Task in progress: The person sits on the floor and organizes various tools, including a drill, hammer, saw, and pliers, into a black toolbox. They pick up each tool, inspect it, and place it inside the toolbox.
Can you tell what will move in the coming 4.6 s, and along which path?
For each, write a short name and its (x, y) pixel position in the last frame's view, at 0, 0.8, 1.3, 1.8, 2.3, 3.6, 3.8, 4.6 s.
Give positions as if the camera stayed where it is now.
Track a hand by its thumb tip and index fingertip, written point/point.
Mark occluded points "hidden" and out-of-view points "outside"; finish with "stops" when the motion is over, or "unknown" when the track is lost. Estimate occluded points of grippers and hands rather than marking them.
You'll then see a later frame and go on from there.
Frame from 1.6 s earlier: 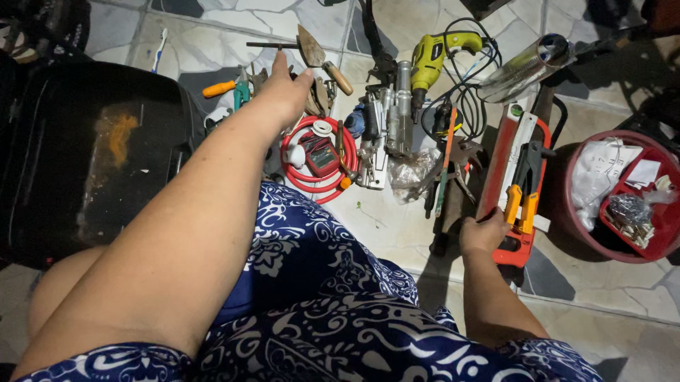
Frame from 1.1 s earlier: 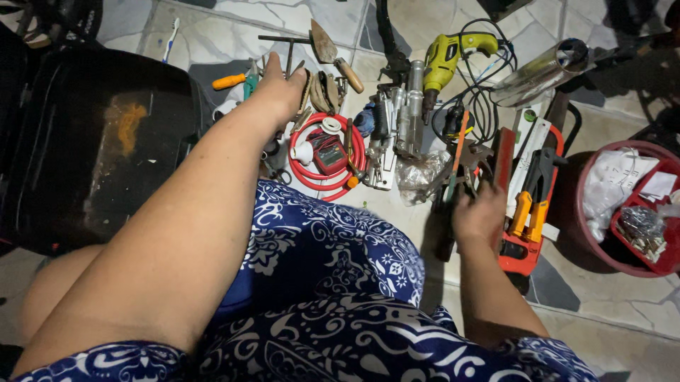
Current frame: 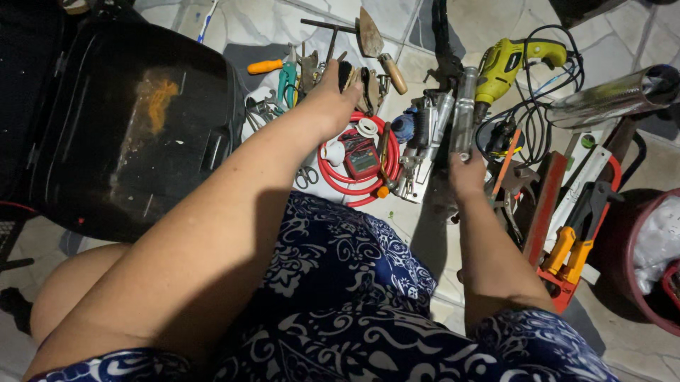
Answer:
silver metal tube with bracket: (464, 119) (452, 150) (451, 121) (451, 121) (451, 121) (451, 121) (451, 121) (438, 149)
black, silver and blue wire brush: (423, 122) (423, 122) (423, 122) (426, 112) (435, 103) (411, 81) stops
left hand: (356, 88)/(328, 61) (353, 94)/(322, 68) (348, 94)/(316, 69) (343, 94)/(315, 72) (346, 92)/(317, 75) (357, 84)/(350, 58) (357, 93)/(331, 76) (355, 101)/(327, 82)
right hand: (454, 152)/(463, 145) (443, 191)/(455, 194) (430, 141)/(457, 136) (415, 125)/(445, 118) (420, 112)/(438, 113) (451, 131)/(456, 135) (434, 169)/(465, 162) (432, 179)/(462, 163)

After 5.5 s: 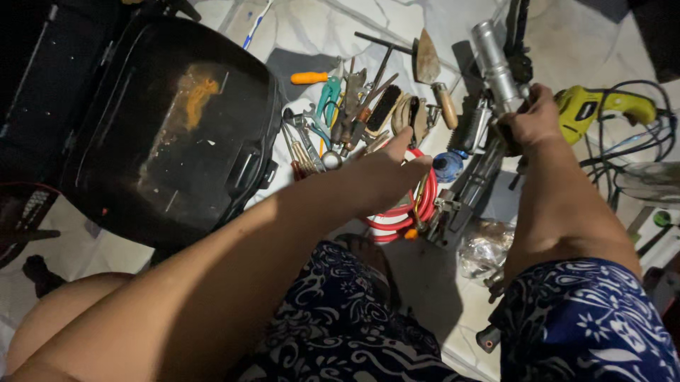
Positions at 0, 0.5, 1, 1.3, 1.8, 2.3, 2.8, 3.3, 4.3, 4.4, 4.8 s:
silver metal tube with bracket: (504, 83) (503, 74) (525, 103) stops
silver metal tube with bracket: (473, 189) (473, 189) (469, 176) (472, 187) (500, 141) (500, 99) (512, 137) stops
clear plastic bag of small parts: (484, 248) (484, 248) (484, 248) (484, 248) (484, 248) (484, 248) (507, 241) (529, 259) stops
left hand: (428, 164)/(403, 130) (418, 152)/(394, 122) (412, 156)/(392, 133) (413, 154)/(390, 125) (406, 154)/(403, 141) (410, 147)/(410, 136) (421, 149)/(412, 116) (378, 135)/(352, 110) (386, 140)/(359, 108) (409, 139)/(382, 100) (386, 139)/(367, 95)
right hand: (499, 116)/(529, 86) (516, 111)/(523, 94) (458, 182)/(479, 184) (457, 197)/(469, 202) (486, 154)/(507, 142) (503, 103)/(521, 105) (445, 235)/(443, 219) (445, 247)/(453, 237) (474, 228)/(497, 219) (485, 222)/(498, 209) (510, 192)/(487, 163)

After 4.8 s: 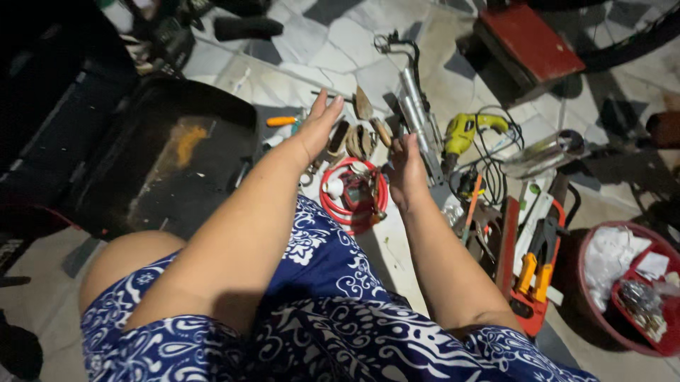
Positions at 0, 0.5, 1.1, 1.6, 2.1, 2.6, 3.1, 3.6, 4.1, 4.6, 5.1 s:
clear plastic bag of small parts: (452, 212) (452, 212) (452, 212) (452, 212) (433, 217) (431, 214) (407, 209) (408, 214) (411, 208) (397, 155) (398, 138)
left hand: (340, 99)/(324, 89) (324, 96)/(312, 89) (338, 97)/(324, 88) (352, 105)/(335, 93) (365, 114)/(346, 104) (370, 130)/(355, 118) (371, 131)/(355, 119) (368, 134)/(351, 121) (368, 137)/(353, 122) (382, 144)/(356, 127) (392, 144)/(390, 131)
right hand: (415, 138)/(402, 137) (411, 129)/(393, 127) (408, 136)/(390, 135) (396, 150)/(387, 151) (414, 221)/(423, 226) (415, 217)/(433, 213) (403, 223)/(405, 217) (404, 222)/(424, 226) (420, 213)/(420, 214) (403, 165)/(396, 159) (422, 135)/(400, 135)

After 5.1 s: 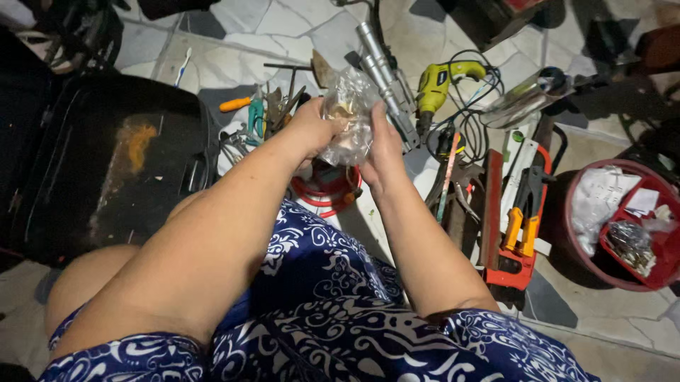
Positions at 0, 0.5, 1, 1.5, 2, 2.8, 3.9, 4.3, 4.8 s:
clear plastic bag of small parts: (347, 117) (393, 126) (378, 150) (367, 164) (501, 167) (635, 233) (626, 230) stops
left hand: (349, 122)/(347, 106) (385, 102)/(387, 104) (341, 63)/(390, 86) (334, 67)/(394, 79) (488, 121)/(476, 116) (472, 133)/(457, 135) (380, 86)/(376, 80) (415, 78)/(410, 81) (375, 99)/(364, 86)
right hand: (380, 107)/(358, 109) (411, 110)/(407, 106) (373, 158)/(400, 145) (369, 179)/(374, 160) (506, 172)/(511, 155) (639, 238)/(640, 230) (435, 215)/(446, 209) (441, 220)/(449, 212) (419, 216)/(423, 216)

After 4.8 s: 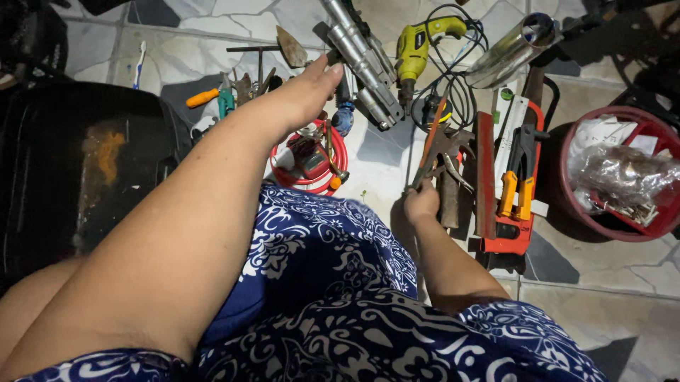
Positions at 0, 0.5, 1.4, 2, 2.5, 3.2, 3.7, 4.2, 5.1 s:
thin orange saw blade with green handle: (429, 143) (435, 153) (499, 160) (500, 187) stops
metal locking pliers: (445, 155) (445, 155) (445, 155) (430, 163) (371, 177) (367, 185) stops
rusty claw hammer with thick handle: (449, 191) (449, 191) (449, 191) (449, 191) (449, 191) (452, 174) (413, 177) (389, 177) (380, 186)
left hand: (336, 71)/(326, 57) (270, 67)/(256, 62) (312, 88)/(288, 74) (280, 104)/(265, 94) (289, 111)/(267, 93) (406, 115)/(384, 88) (374, 121)/(351, 98) (373, 126)/(353, 101) (241, 58)/(224, 46)
right hand: (410, 189)/(415, 189) (421, 187)/(425, 185) (473, 186)/(474, 180) (454, 176)/(456, 181) (397, 193)/(397, 188) (444, 203)/(467, 190) (408, 202)/(426, 190) (380, 204)/(398, 193) (416, 195)/(449, 191)

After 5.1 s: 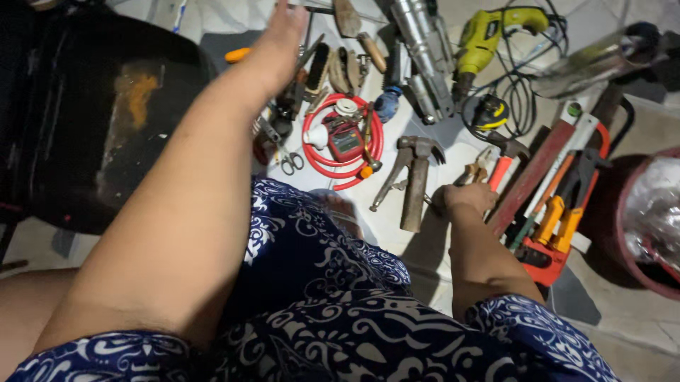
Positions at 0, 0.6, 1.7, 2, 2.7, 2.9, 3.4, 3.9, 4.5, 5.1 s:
pliers with brown and black handles: (477, 171) (431, 152) (261, 89) (254, 101) stops
claw hammer with orange and black handle: (496, 178) (496, 178) (496, 178) (496, 178) (486, 181) (486, 179) (457, 189) (444, 186) (442, 193) (442, 193)
long dark red bar: (530, 178) (530, 178) (530, 178) (530, 178) (530, 178) (530, 178) (491, 190) (476, 178) (475, 176) (536, 195)
left hand: (306, 5)/outside (186, 13)/(180, 3) (196, 28)/(195, 35) (212, 22)/(214, 29) (307, 14)/(285, 8) (308, 12)/(289, 2) (368, 29)/(341, 7) (362, 39)/(336, 18) (383, 38)/(358, 16) (455, 41)/(423, 13)
right hand: (449, 187)/(485, 189) (410, 167)/(433, 162) (266, 133)/(268, 109) (276, 123)/(273, 109) (464, 197)/(484, 197) (468, 195)/(484, 196) (443, 206)/(454, 205) (433, 201)/(449, 198) (455, 220)/(480, 214) (503, 237)/(532, 239)

